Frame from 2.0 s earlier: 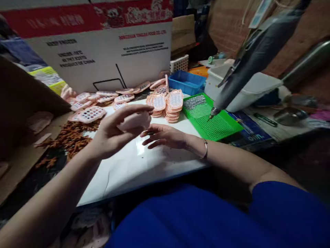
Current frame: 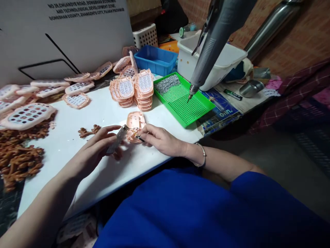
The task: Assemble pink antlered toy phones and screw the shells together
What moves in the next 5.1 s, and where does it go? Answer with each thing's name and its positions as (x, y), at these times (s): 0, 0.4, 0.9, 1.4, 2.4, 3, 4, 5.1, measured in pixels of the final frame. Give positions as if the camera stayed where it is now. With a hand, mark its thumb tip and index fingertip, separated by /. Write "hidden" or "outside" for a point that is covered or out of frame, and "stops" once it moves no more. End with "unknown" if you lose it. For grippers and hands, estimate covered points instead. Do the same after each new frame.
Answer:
pink phone back shell: (135, 127) (137, 139) (135, 140) (133, 140) (142, 138) (139, 138) hidden (133, 139)
green circuit board: (117, 141) (118, 148) (118, 149) (119, 149) (143, 119) (149, 124) (143, 133) (137, 133)
left hand: (117, 135)/(121, 129) (118, 144)/(123, 136) (118, 145)/(121, 138) (123, 146)/(121, 136) (142, 135)/(139, 136) (138, 137)/(138, 140) unknown
right hand: (138, 136)/(141, 139) (144, 132)/(145, 133) (143, 133)/(144, 135) (144, 135)/(146, 137) (142, 122)/(150, 123) (148, 125)/(150, 123) (145, 133)/(148, 134) (141, 134)/(135, 126)

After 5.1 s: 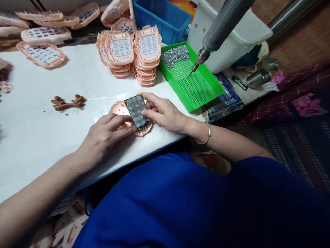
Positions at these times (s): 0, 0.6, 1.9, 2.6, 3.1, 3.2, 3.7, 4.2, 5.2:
pink phone back shell: (131, 118) (132, 117) (132, 118) (132, 119) (132, 119) (132, 119) (132, 119) (127, 120) (128, 134)
green circuit board: (137, 112) (136, 111) (136, 111) (135, 111) (134, 112) (134, 112) (134, 113) (128, 116) (131, 130)
left hand: (131, 131)/(138, 132) (131, 132)/(139, 132) (131, 131)/(138, 129) (131, 131)/(137, 130) (131, 132)/(137, 130) (131, 132)/(137, 130) (130, 131)/(135, 131) (118, 131)/(114, 111) (130, 143)/(101, 110)
right hand: (142, 113)/(135, 103) (140, 110)/(132, 103) (140, 109)/(131, 102) (141, 109)/(133, 102) (139, 109)/(133, 102) (139, 109)/(133, 102) (135, 109)/(130, 103) (129, 112)/(123, 105) (135, 137)/(128, 125)

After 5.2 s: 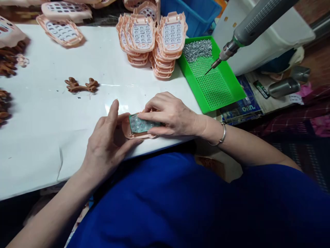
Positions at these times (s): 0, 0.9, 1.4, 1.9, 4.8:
pink phone back shell: (138, 127) (139, 127) (143, 126) (164, 121) (179, 115)
green circuit board: (142, 123) (141, 125) (143, 124) (162, 119) (182, 114)
gray electric screwdriver: (255, 24) (255, 24) (255, 24) outside outside
left hand: (139, 136)/(116, 97) (143, 138)/(131, 103) (136, 135)/(150, 125) (151, 133)/(168, 120) (174, 125)/(182, 115)

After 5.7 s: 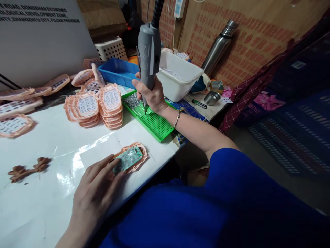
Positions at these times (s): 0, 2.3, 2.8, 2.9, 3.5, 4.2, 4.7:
pink phone back shell: (129, 160) (116, 173) (117, 174) (111, 176) (77, 188) stops
green circuit board: (127, 159) hidden hidden hidden (75, 187) (75, 187) (78, 185)
brown plastic antlers: (29, 170) (29, 170) (29, 170) (29, 170) (29, 170) (56, 175) (81, 162)
gray electric screwdriver: (148, 62) hidden hidden hidden (127, 57) (154, 83) (154, 83)
left hand: (118, 174)/(121, 161) (117, 177)/(107, 152) (118, 175)/(108, 154) (120, 175)/(111, 155) (15, 209)/(12, 192) (50, 178)/(55, 166) (72, 183)/(57, 158)

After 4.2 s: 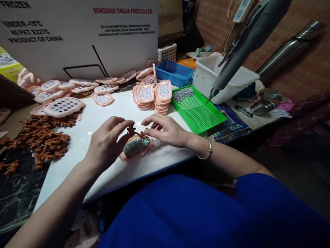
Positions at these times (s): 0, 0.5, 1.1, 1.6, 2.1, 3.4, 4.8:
pink phone back shell: (137, 147) (141, 146) (143, 147) (141, 143) (143, 144) (141, 143) hidden
green circuit board: (136, 146) (142, 144) (145, 143) (139, 142) (142, 144) (140, 143) hidden
brown plastic antlers: (133, 132) (150, 128) (145, 123) (149, 131) (149, 134) (153, 140) hidden
left hand: (133, 132)/(134, 126) (146, 137)/(135, 121) (148, 134)/(143, 135) (146, 143)/(140, 134) (145, 150)/(146, 138) (145, 151)/(145, 140) (132, 109)/(140, 109)
right hand: (144, 133)/(143, 129) (153, 135)/(154, 134) (145, 134)/(148, 127) (148, 136)/(151, 136) (151, 138)/(152, 140) (146, 134)/(148, 133) (145, 97)/(151, 80)

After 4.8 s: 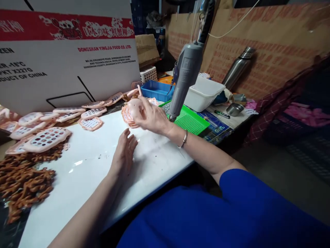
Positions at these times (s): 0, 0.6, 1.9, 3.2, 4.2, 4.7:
pink phone back shell: hidden hidden (146, 147) (156, 164) (153, 160) (149, 156)
brown plastic antlers: hidden hidden (130, 141) (141, 153) (142, 159) (128, 156)
left hand: (123, 131)/(130, 128) (122, 135)/(133, 133) (144, 157)/(139, 143) (147, 165)/(140, 161) (150, 165)/(140, 160) (142, 158)/(136, 155)
right hand: (133, 116)/(137, 100) (144, 108)/(148, 97) (148, 163)/(140, 137) (153, 154)/(147, 153) (153, 158)/(150, 156) (150, 155)/(148, 148)

